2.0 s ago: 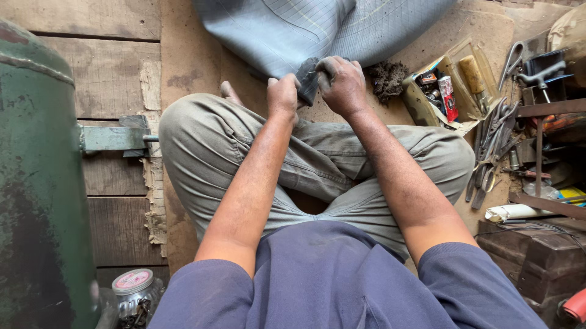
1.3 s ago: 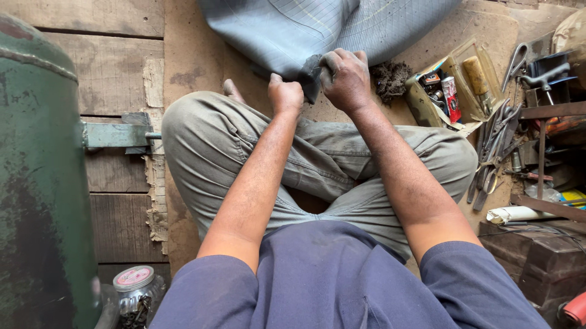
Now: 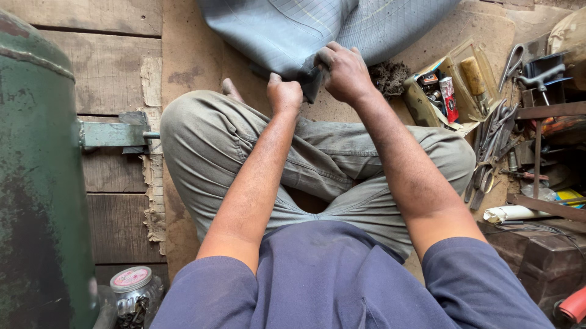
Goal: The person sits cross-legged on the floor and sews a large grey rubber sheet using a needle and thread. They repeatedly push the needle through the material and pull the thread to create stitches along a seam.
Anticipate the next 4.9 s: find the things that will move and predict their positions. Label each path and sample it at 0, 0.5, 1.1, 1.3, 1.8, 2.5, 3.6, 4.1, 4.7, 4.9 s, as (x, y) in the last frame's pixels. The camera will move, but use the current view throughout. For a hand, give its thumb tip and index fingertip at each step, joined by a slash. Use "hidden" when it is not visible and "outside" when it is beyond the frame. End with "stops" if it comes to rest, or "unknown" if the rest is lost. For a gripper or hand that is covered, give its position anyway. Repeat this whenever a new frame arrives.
large grey rubber sheet (inner tube): (318, 27) (316, 28) (316, 25) (312, 24) (304, 24) (304, 29) (309, 30) (310, 31) (274, 30) (270, 31)
sewing needle with thread: (316, 60) (314, 64) (313, 57) (309, 59) (307, 58) (324, 57) (317, 64) (312, 61) (305, 73) (303, 71)
left hand: (292, 85)/(289, 72) (292, 87)/(290, 77) (297, 84)/(288, 72) (298, 82)/(292, 73) (299, 79)/(293, 77) (300, 82)/(294, 72) (301, 79)/(295, 74) (300, 81)/(292, 73) (306, 88)/(293, 78) (304, 86)/(293, 77)
right hand: (321, 64)/(319, 64) (318, 66)/(319, 63) (316, 52)/(316, 50) (310, 56)/(311, 51) (308, 53)/(310, 50) (330, 53)/(332, 52) (326, 62)/(329, 62) (315, 58)/(317, 60) (299, 62)/(294, 64) (298, 62)/(295, 64)

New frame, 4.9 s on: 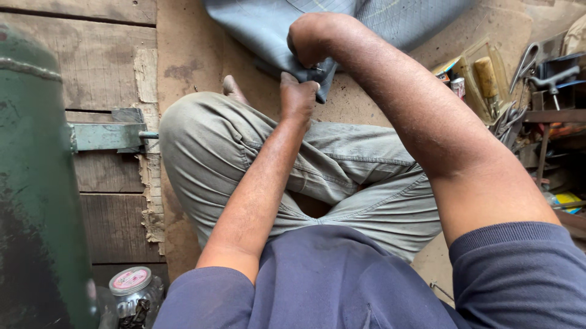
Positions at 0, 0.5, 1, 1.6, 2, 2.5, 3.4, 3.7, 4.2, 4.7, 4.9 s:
large grey rubber sheet (inner tube): (282, 23) (286, 24) (287, 26) (298, 27) (326, 27) (336, 19) (333, 20) stops
sewing needle with thread: (316, 69) (317, 69) (317, 71) (323, 74) (331, 66) (330, 59) (355, 73) (404, 99) (445, 121) (467, 138) (470, 139)
left hand: (316, 84)/(305, 73) (312, 86)/(305, 73) (311, 87)/(305, 71) (312, 86)/(304, 69) (309, 67)/(302, 65) (306, 60)/(304, 68) (300, 59)/(303, 62) stops
right hand: (311, 59)/(308, 60) (310, 66)/(309, 60) (311, 65)/(311, 59) (320, 66)/(315, 58) (335, 78)/(337, 67) (332, 74)/(335, 73) (367, 73)/(373, 67) (407, 104)/(424, 94) (448, 124)/(468, 123) (473, 143)/(488, 143) (472, 146)/(487, 144)

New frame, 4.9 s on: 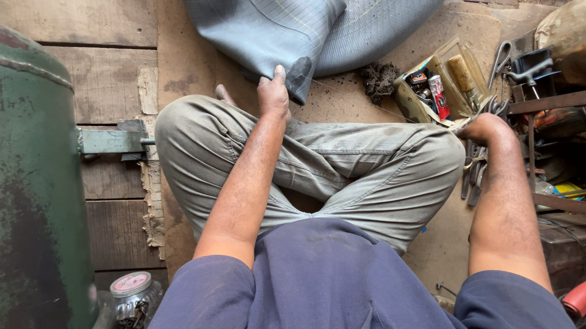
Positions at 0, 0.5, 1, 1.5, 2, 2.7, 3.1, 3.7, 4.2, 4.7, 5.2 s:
sewing needle with thread: (452, 131) (365, 80) (309, 66) (310, 64) (306, 72) (303, 77) stops
left hand: (279, 66)/(282, 70) (284, 66)/(286, 72) (291, 88)/(287, 81) (292, 82)/(288, 83) (290, 84)/(287, 81) (292, 72)/(285, 79) (292, 72)/(284, 79) (291, 74)/(284, 75) (282, 69)/(283, 77) (285, 75)/(286, 78) (285, 75)/(286, 76)
right hand: (455, 137)/(469, 134) (370, 83)/(388, 62) (316, 66)/(314, 63) (314, 64)/(314, 62) (311, 75)/(310, 74) (310, 79)/(308, 76) (310, 79)/(307, 77) (305, 80)/(303, 76) (315, 83)/(315, 81) (309, 79)/(309, 77) (311, 68)/(310, 67)

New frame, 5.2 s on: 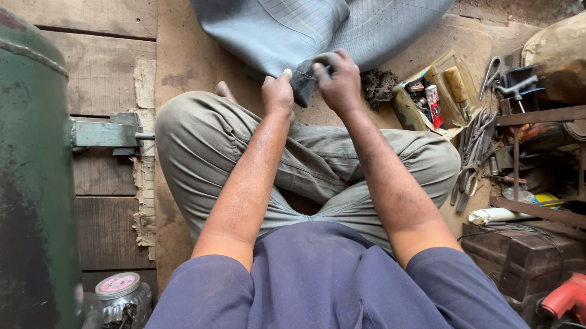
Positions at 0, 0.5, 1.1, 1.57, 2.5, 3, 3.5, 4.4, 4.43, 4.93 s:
large grey rubber sheet (inner tube): (312, 30) (303, 26) (288, 29) (328, 24) (339, 26) stops
sewing needle with thread: (309, 75) (299, 62) (317, 38) (309, 42) (319, 73) (375, 82) (325, 95) (346, 79) (348, 79) (310, 17)
left hand: (288, 72)/(288, 73) (289, 70)/(290, 71) (293, 72)/(287, 75) (316, 64)/(305, 35) (303, 50)/(290, 29) (294, 46)/(286, 26) (294, 45)/(286, 26) outside outside (304, 11)/outside
right hand: (316, 67)/(315, 65) (297, 64)/(302, 62) (310, 38)/(308, 33) (314, 43)/(310, 37) (337, 79)/(335, 67) (406, 67)/(398, 52) (327, 99)/(335, 104) (354, 79)/(352, 72) (353, 77)/(351, 69) (315, 30)/(309, 11)

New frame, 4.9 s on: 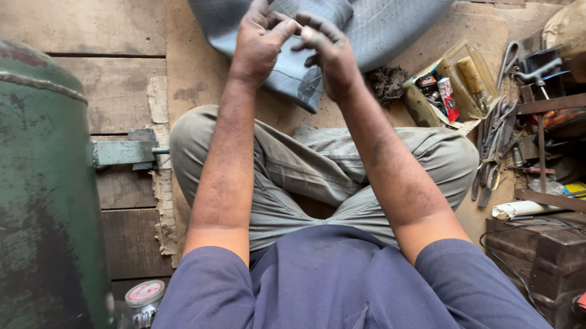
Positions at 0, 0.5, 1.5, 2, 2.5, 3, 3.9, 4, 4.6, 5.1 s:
large grey rubber sheet (inner tube): (295, 50) (295, 50) (295, 50) (295, 50) (295, 50) (295, 50) (310, 41) (309, 43) (312, 34) (312, 34)
sewing needle with thread: (299, 27) (364, 9) (307, 43) (389, 12) (362, 42) (327, 80) (297, 76) (297, 77) (337, 80) (387, 18)
left hand: (292, 21)/outside (311, 63)/(313, 40) (292, 36)/(296, 9) (318, 72)/(317, 59) (272, 6)/outside (283, 88)/(268, 74) (286, 71)/(274, 63) (276, 68)/(272, 63) (276, 66)/(263, 54) (293, 69)/(253, 74)
right hand: (304, 39)/(298, 20) outside (315, 82)/(321, 59) outside/(396, 18) (368, 36)/(364, 45) (332, 82)/(339, 87) (300, 100)/(315, 104) (300, 101)/(316, 106) (342, 79)/(341, 74) (400, 11)/(403, 6)

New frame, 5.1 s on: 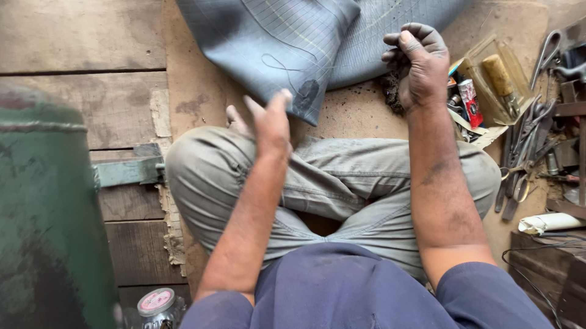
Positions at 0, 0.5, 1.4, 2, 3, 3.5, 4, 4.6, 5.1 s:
large grey rubber sheet (inner tube): (316, 42) (308, 40) (313, 46) (313, 50) (293, 53) stops
sewing needle with thread: (389, 38) (350, 52) (316, 88) (314, 90) (299, 81) (297, 82) (297, 83) (297, 87) (299, 91)
left hand: (288, 95)/(250, 97) (295, 102)/(287, 102) (301, 108)/(292, 96) (299, 107)/(290, 99) (303, 106)/(291, 95) (300, 110)/(289, 98) stops
right hand: (403, 31)/(406, 25) (355, 48)/(353, 43) (325, 91)/(326, 88) (322, 93)/(323, 89) (300, 78)/(299, 73) (298, 81)/(298, 73) (297, 82)/(299, 76) (298, 87)/(299, 82) (300, 91)/(301, 84)

